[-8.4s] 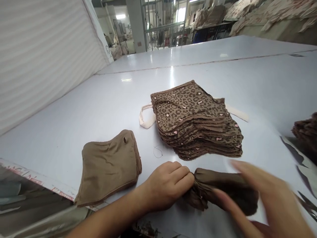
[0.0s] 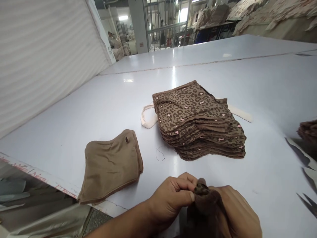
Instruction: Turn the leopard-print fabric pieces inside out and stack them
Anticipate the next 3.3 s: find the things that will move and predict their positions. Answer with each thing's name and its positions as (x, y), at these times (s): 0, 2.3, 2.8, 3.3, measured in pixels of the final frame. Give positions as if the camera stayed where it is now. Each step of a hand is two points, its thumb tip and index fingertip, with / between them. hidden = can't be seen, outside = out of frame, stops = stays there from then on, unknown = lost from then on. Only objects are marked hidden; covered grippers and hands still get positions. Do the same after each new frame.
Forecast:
brown-lined leopard-print fabric piece: (206, 212) (213, 205) (197, 219) (197, 184)
right hand: (210, 200)/(202, 197) (216, 221)/(219, 212) (225, 220)/(208, 218) (215, 200)/(210, 186)

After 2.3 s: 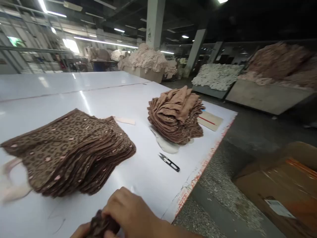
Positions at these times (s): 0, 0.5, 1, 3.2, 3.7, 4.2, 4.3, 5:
brown-lined leopard-print fabric piece: (101, 225) outside (82, 221) outside outside outside outside outside
right hand: outside/(107, 225) (100, 234)/outside (102, 218)/(96, 208) unknown

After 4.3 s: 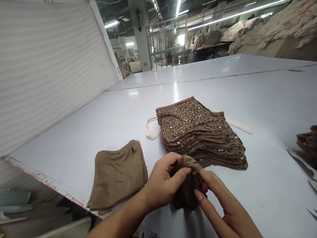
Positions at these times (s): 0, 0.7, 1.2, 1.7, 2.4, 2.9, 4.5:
brown-lined leopard-print fabric piece: (187, 184) (174, 180) (213, 188) (187, 184) (175, 189) (181, 190) (191, 188)
left hand: (190, 168)/(192, 168) (175, 142)/(176, 138) (192, 180)/(191, 169) (176, 162)/(181, 161) (168, 167)/(166, 166) (189, 193)/(185, 192) (192, 183)/(191, 198)
right hand: (198, 192)/(190, 170) (197, 184)/(186, 176) (221, 163)/(207, 151) (207, 190)/(205, 184) (197, 191)/(196, 190) (196, 194)/(187, 194) (200, 197)/(197, 200)

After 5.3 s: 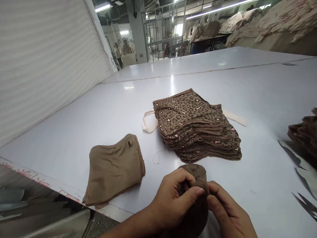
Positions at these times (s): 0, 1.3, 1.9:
brown-lined leopard-print fabric piece: (195, 198) (201, 193) (204, 197)
left hand: (203, 189)/(197, 193) (209, 174)/(200, 172) (169, 147)/(169, 148)
right hand: (204, 192)/(198, 189) (222, 205)/(216, 198) (242, 207)/(220, 190)

